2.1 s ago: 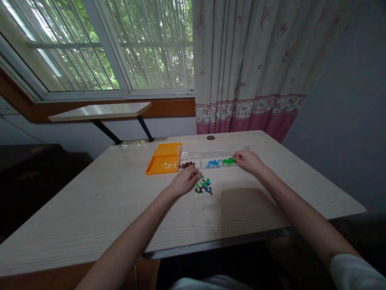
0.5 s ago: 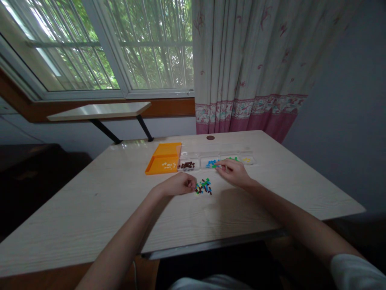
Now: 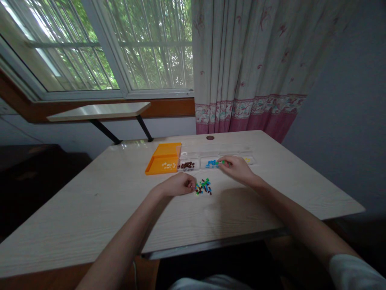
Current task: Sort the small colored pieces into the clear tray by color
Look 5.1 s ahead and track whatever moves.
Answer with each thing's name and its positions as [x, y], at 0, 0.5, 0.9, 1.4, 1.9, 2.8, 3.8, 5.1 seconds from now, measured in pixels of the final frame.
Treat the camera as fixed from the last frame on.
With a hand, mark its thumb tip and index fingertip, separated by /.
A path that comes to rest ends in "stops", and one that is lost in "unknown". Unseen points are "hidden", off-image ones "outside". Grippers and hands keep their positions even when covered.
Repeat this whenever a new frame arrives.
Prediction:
small green piece: [220, 164] [228, 158] hidden hidden hidden hidden hidden hidden
small yellow piece: hidden hidden [204, 174] [206, 177] [206, 177] [205, 177] [205, 176] [218, 165]
left hand: [192, 191]/[193, 193] [196, 185]/[195, 187] [204, 176]/[202, 179] [206, 178]/[205, 180] [207, 179]/[206, 180] [208, 178]/[207, 180] [207, 177]/[206, 179] [197, 182]/[196, 186]
right hand: [221, 165]/[218, 162] [231, 158]/[229, 157] [209, 177]/[206, 175] [208, 179]/[207, 177] [208, 179]/[206, 178] [208, 179]/[207, 178] [209, 178]/[207, 176] [221, 167]/[218, 166]

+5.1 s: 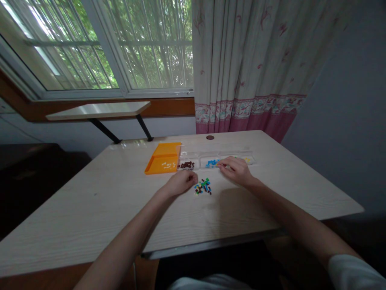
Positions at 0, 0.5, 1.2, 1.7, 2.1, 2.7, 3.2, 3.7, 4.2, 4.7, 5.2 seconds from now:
small yellow piece: [218, 164] [248, 157] hidden hidden hidden hidden hidden hidden hidden hidden hidden
small green piece: hidden hidden hidden [206, 180] [206, 181] [212, 170] [215, 168] [223, 160] [231, 157] hidden hidden
left hand: [196, 182]/[196, 185] [195, 181]/[194, 183] [193, 182]/[194, 183] [201, 180]/[203, 182] [204, 179]/[205, 181] [198, 178]/[202, 178] [199, 179]/[202, 179] [199, 179]/[201, 180] [198, 179]/[200, 180] [203, 179]/[203, 180] [205, 178]/[205, 177]
right hand: [220, 166]/[218, 166] [250, 158]/[249, 159] [231, 163]/[230, 164] [211, 180]/[209, 179] [209, 182]/[208, 181] [214, 172]/[213, 171] [217, 168]/[216, 168] [226, 161]/[223, 159] [233, 158]/[232, 158] [209, 180]/[208, 178] [210, 177]/[209, 177]

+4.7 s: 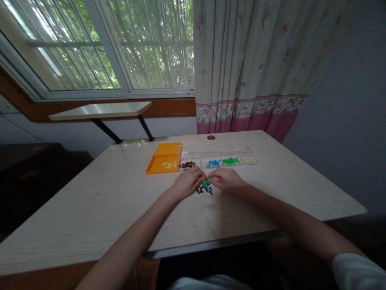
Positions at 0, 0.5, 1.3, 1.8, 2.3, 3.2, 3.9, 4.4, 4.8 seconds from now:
small brown piece: [206, 178] [207, 176] [199, 163] [188, 164] hidden hidden hidden hidden hidden
small green piece: hidden hidden hidden [211, 179] [209, 177] [209, 178] [208, 176] [208, 176] [215, 168]
left hand: [204, 179]/[204, 180] [206, 178]/[207, 178] [196, 165]/[197, 165] [188, 164]/[188, 165] [202, 175]/[202, 176] [208, 180]/[208, 180] [206, 178]/[207, 178] [207, 179]/[207, 178] [199, 180]/[201, 180]
right hand: [210, 180]/[209, 178] [211, 177]/[210, 177] [213, 181]/[210, 181] [214, 180]/[211, 180] [214, 178]/[211, 176] [212, 179]/[210, 178] [210, 180]/[209, 177] [211, 180]/[209, 177] [218, 170]/[216, 167]

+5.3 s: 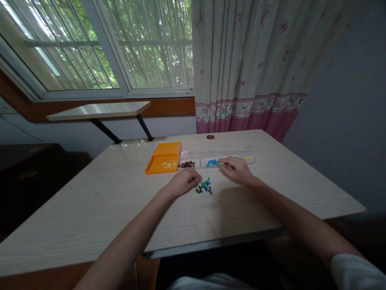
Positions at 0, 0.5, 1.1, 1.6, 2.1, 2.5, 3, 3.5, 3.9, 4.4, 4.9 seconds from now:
small green piece: [219, 164] [232, 156] hidden hidden hidden hidden hidden hidden hidden hidden hidden
small green piece: hidden hidden [207, 174] [207, 175] [207, 174] [219, 166] [221, 164] [230, 158] hidden hidden hidden
left hand: [199, 180]/[201, 182] [199, 180]/[201, 182] [205, 177]/[205, 177] [206, 178]/[205, 177] [207, 178]/[206, 177] [202, 182]/[201, 183] [204, 185]/[203, 185] [203, 184]/[203, 185] [203, 184]/[204, 184] [203, 182]/[204, 183] [207, 180]/[207, 180]
right hand: [221, 166]/[218, 163] [234, 157]/[232, 156] [208, 178]/[208, 176] [208, 178]/[208, 177] [209, 178]/[209, 177] [220, 167]/[218, 166] [222, 165]/[220, 164] [232, 158]/[231, 158] [229, 160]/[227, 160] [213, 181]/[209, 181] [210, 180]/[209, 179]

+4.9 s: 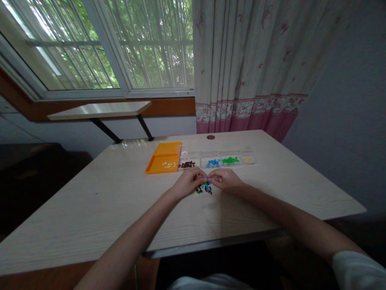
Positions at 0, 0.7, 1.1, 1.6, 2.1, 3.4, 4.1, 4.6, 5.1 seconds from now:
small blue piece: [207, 178] [220, 165] [220, 165] hidden hidden hidden hidden hidden hidden
small yellow piece: hidden hidden hidden hidden hidden [206, 175] [215, 168] stops
left hand: [207, 181]/[207, 180] [193, 185]/[196, 187] [194, 185]/[195, 189] [193, 186]/[196, 188] [193, 184]/[196, 187] [207, 177]/[206, 178] [198, 176]/[198, 178] [198, 179]/[203, 180] [198, 181]/[200, 183]
right hand: [210, 180]/[209, 180] [222, 165]/[220, 164] [222, 165]/[220, 165] [222, 162]/[221, 161] [218, 169]/[216, 169] [210, 178]/[209, 177] [215, 169]/[214, 168] stops

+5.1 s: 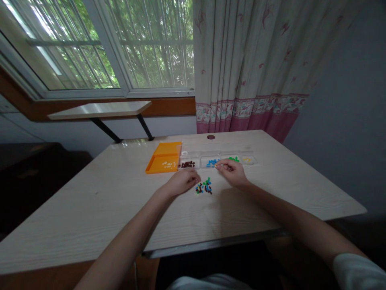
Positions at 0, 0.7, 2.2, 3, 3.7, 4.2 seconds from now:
small yellow piece: [216, 167] [248, 158] hidden hidden hidden hidden
small yellow piece: hidden hidden hidden [206, 176] [207, 176] [217, 167]
left hand: [198, 180]/[200, 183] [196, 180]/[199, 182] [198, 181]/[201, 183] [206, 177]/[206, 178] [206, 178]/[206, 179] [197, 181]/[200, 184]
right hand: [217, 166]/[215, 166] [251, 157]/[250, 158] [214, 181]/[212, 181] [208, 180]/[208, 179] [209, 180]/[208, 179] [219, 167]/[217, 167]

